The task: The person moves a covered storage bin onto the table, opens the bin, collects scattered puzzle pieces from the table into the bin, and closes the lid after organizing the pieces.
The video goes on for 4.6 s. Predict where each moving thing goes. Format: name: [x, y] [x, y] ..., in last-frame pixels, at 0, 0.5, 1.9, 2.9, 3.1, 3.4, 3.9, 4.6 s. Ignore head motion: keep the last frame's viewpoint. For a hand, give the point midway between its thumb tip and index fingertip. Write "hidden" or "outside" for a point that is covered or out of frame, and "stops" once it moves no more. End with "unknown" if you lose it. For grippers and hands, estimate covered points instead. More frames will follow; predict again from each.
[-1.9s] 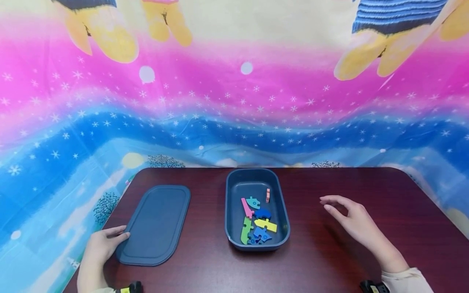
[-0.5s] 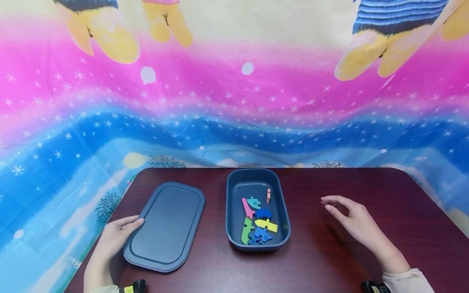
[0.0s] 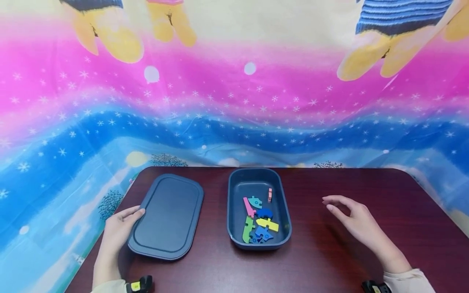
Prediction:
dark blue plastic bin lid: [168, 215] [175, 203] [232, 187] [259, 202] [259, 203] [258, 204] stops
left hand: [144, 208] [149, 199] [207, 183] [233, 193] [233, 193] [234, 195] [235, 199] [232, 202]
right hand: [328, 203] [327, 204] [327, 204] [325, 205] [325, 205] [325, 205] [324, 205] [308, 203]

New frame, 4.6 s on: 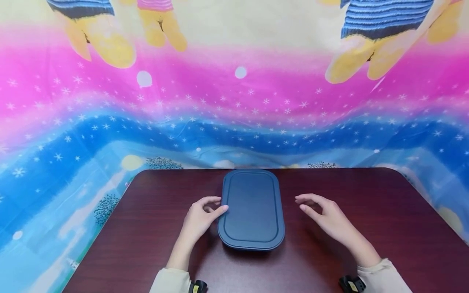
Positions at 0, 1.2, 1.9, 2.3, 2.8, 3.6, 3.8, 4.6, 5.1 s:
left hand: [226, 203] [225, 207] [226, 214] [226, 217] [227, 220] [226, 220] [226, 219] [226, 192] [227, 178]
right hand: [300, 203] [277, 186] [281, 201] [281, 212] [283, 216] [280, 217] [280, 216] [278, 187] [274, 176]

